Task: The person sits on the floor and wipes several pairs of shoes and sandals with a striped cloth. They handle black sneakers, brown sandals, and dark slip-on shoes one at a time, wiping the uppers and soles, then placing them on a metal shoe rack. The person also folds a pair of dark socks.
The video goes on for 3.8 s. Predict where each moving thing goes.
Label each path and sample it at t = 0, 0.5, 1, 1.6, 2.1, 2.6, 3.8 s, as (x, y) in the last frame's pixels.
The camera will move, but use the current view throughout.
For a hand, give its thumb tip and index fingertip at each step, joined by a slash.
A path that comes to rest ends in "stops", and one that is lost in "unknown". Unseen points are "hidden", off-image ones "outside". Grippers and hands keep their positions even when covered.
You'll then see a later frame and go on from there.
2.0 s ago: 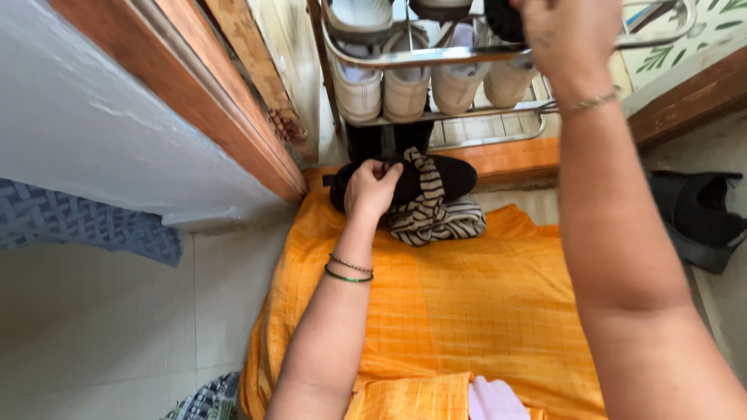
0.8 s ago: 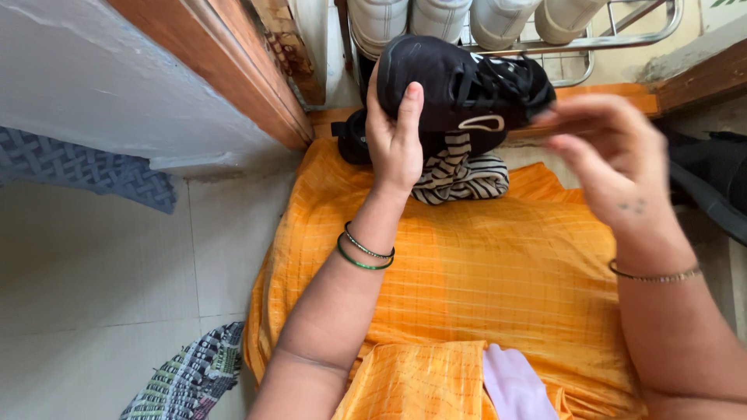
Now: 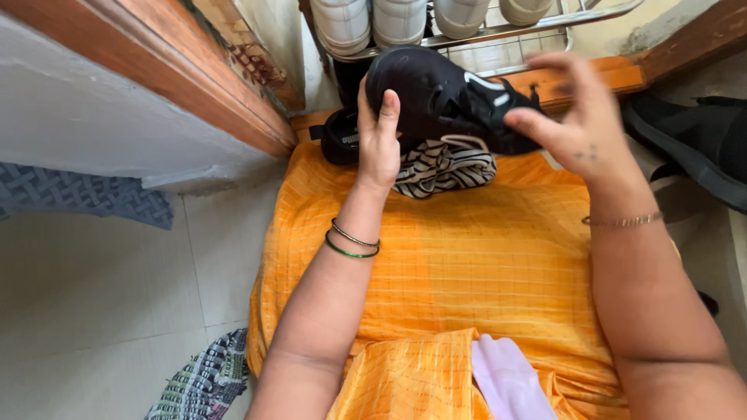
black sneaker with white logo: (455, 100) (467, 134) (497, 122) (503, 124) (498, 120) (480, 124) (492, 108)
plain black Puma sneaker: (344, 136) (344, 136) (344, 136) (407, 126) (396, 109) (399, 102) (405, 110)
left hand: (388, 95)/(386, 66) (412, 101)/(410, 81) (423, 133)/(426, 101) (409, 114)/(376, 137) (391, 121)/(393, 114) (413, 126)/(407, 112) (392, 136)/(391, 117)
right hand: (512, 116)/(526, 65) (479, 142)/(488, 95) (503, 111)/(502, 101) (503, 111)/(506, 98) (504, 108)/(500, 100) (494, 123)/(485, 93) (508, 104)/(498, 82)

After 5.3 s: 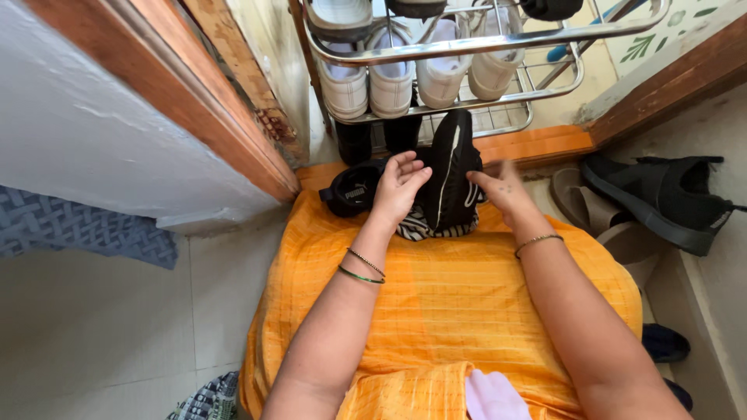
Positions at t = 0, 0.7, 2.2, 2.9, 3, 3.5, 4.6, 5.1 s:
black sneaker with white logo: (451, 170) (416, 158) (425, 162) (403, 153) (403, 152) (405, 166) (418, 161) (414, 165)
left hand: (427, 172)/(413, 155) (382, 146)/(373, 144) (380, 156)/(389, 149) (346, 148)/(353, 140) (345, 151)/(352, 143) (346, 147)/(351, 141) (343, 152)/(354, 136) (346, 155)/(366, 141)
right hand: (468, 173)/(480, 169) (468, 168)/(478, 152) (474, 209)/(439, 173) (481, 173)/(475, 161) (468, 169)/(457, 162) (442, 183)/(441, 191) (456, 184)/(463, 185) (469, 179)/(465, 182)

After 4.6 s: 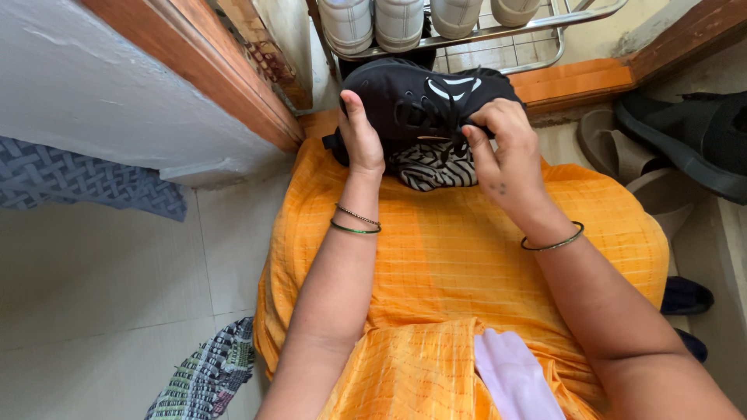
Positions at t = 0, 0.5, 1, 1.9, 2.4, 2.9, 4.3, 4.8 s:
black sneaker with white logo: (427, 103) (422, 107) (417, 104) (418, 111) (421, 113) (415, 123) (433, 126) (436, 127)
left hand: (345, 95)/(358, 78) (347, 97)/(370, 82) (338, 100)/(359, 82) (351, 89)/(374, 75) (343, 83)/(364, 75) (350, 82)/(362, 85) (367, 75)/(377, 100) (366, 78)/(381, 95)
right hand: (468, 126)/(476, 127) (483, 120)/(479, 125) (461, 139)/(453, 117) (478, 132)/(460, 117) (486, 175)/(479, 158) (474, 144)/(439, 127) (483, 138)/(442, 123) (472, 150)/(436, 124)

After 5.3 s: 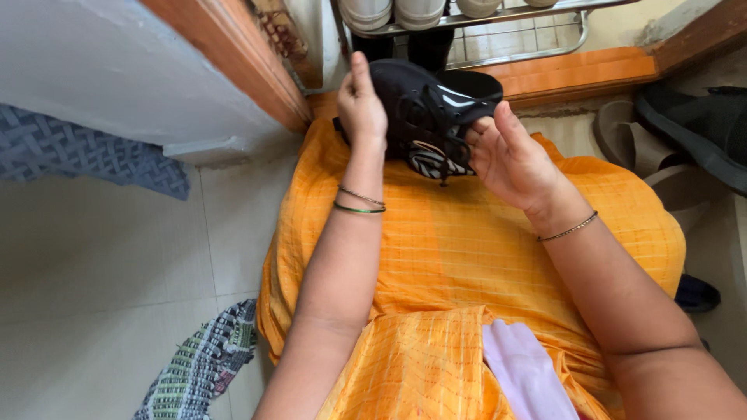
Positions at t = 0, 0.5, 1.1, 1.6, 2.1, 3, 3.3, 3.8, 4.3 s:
black sneaker with white logo: (423, 105) (429, 95) (446, 105) (572, 18) outside hidden hidden hidden hidden
plain black Puma sneaker: (469, 85) (469, 85) (469, 85) (469, 85) (469, 85) (425, 98) (416, 91) (430, 93) (419, 77)
zebra-striped cloth: (438, 162) (438, 162) (438, 162) (438, 162) (438, 162) (450, 151) (447, 138) (477, 88) (448, 94)
left hand: (357, 55)/(375, 82) (336, 57)/(358, 69) (348, 61)/(390, 70) (379, 64)/(452, 38) (405, 119)/(468, 52) (420, 111)/(387, 102) (407, 100)/(394, 97) (422, 70)/(410, 85) (396, 64)/(393, 83)
right hand: (509, 99)/(440, 106) (522, 120)/(527, 66) (514, 155)/(493, 103) (600, 116)/(650, 74) outside (434, 153)/(437, 135) (433, 130)/(428, 116) (443, 88)/(450, 65) (443, 90)/(449, 52)

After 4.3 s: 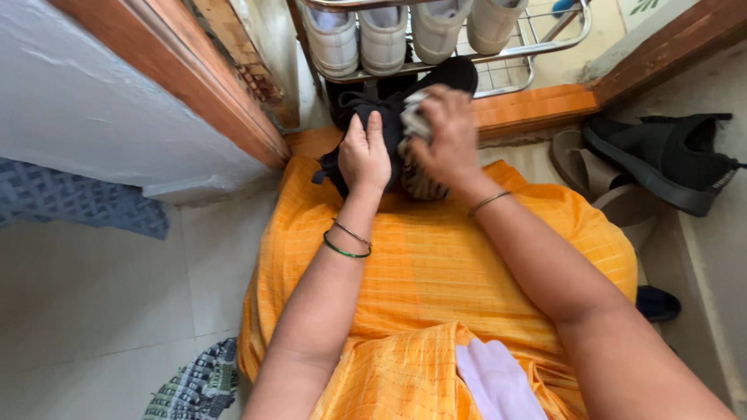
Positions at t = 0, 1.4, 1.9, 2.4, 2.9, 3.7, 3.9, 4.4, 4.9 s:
plain black Puma sneaker: (397, 123) (395, 114) (385, 113) (411, 105) (407, 102) (400, 102) (405, 108) (423, 136) outside
zebra-striped cloth: (423, 142) (422, 180) (481, 111) (461, 141) (436, 153) (526, 109) (493, 124) (470, 169) (460, 173)
left hand: (375, 112)/(373, 127) (353, 105)/(354, 110) (379, 107)/(375, 115) (374, 111)/(378, 114) (360, 105)/(368, 104) (339, 103)/(346, 100) (360, 102)/(367, 109) (342, 106)/(359, 98) (397, 72)/outside
right hand: (419, 133)/(422, 102) (421, 177)/(406, 158) (418, 132)/(406, 116) (419, 129)/(418, 115) (444, 110)/(447, 94) (443, 120)/(444, 120) (444, 107)/(434, 98) (495, 75)/(502, 54) (464, 133)/(534, 45)

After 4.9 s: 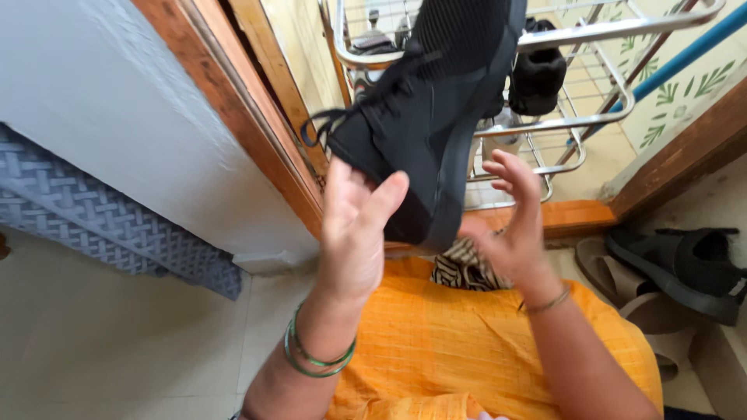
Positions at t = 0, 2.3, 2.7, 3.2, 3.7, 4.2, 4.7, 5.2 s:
plain black Puma sneaker: (679, 268) (621, 254) (455, 223) (437, 216) (421, 208) (419, 206) (426, 219) (451, 227)
zebra-striped cloth: (467, 266) (467, 266) (467, 266) (476, 262) (521, 228) (471, 225) (468, 221) (507, 241)
left hand: (396, 175)/(381, 121) (572, 296)/(567, 233) (458, 244)/(437, 194) (416, 241)/(402, 194) (410, 232)/(387, 195) (414, 232)/(386, 195) (419, 246)/(399, 206) (429, 237)/(439, 234)
right hand: (458, 217)/(499, 161) (622, 220)/(637, 232) (475, 198)/(479, 197) (484, 257)/(491, 237) (567, 169)/(553, 172) (476, 212)/(481, 206) (464, 225)/(464, 212) (460, 212)/(454, 204)

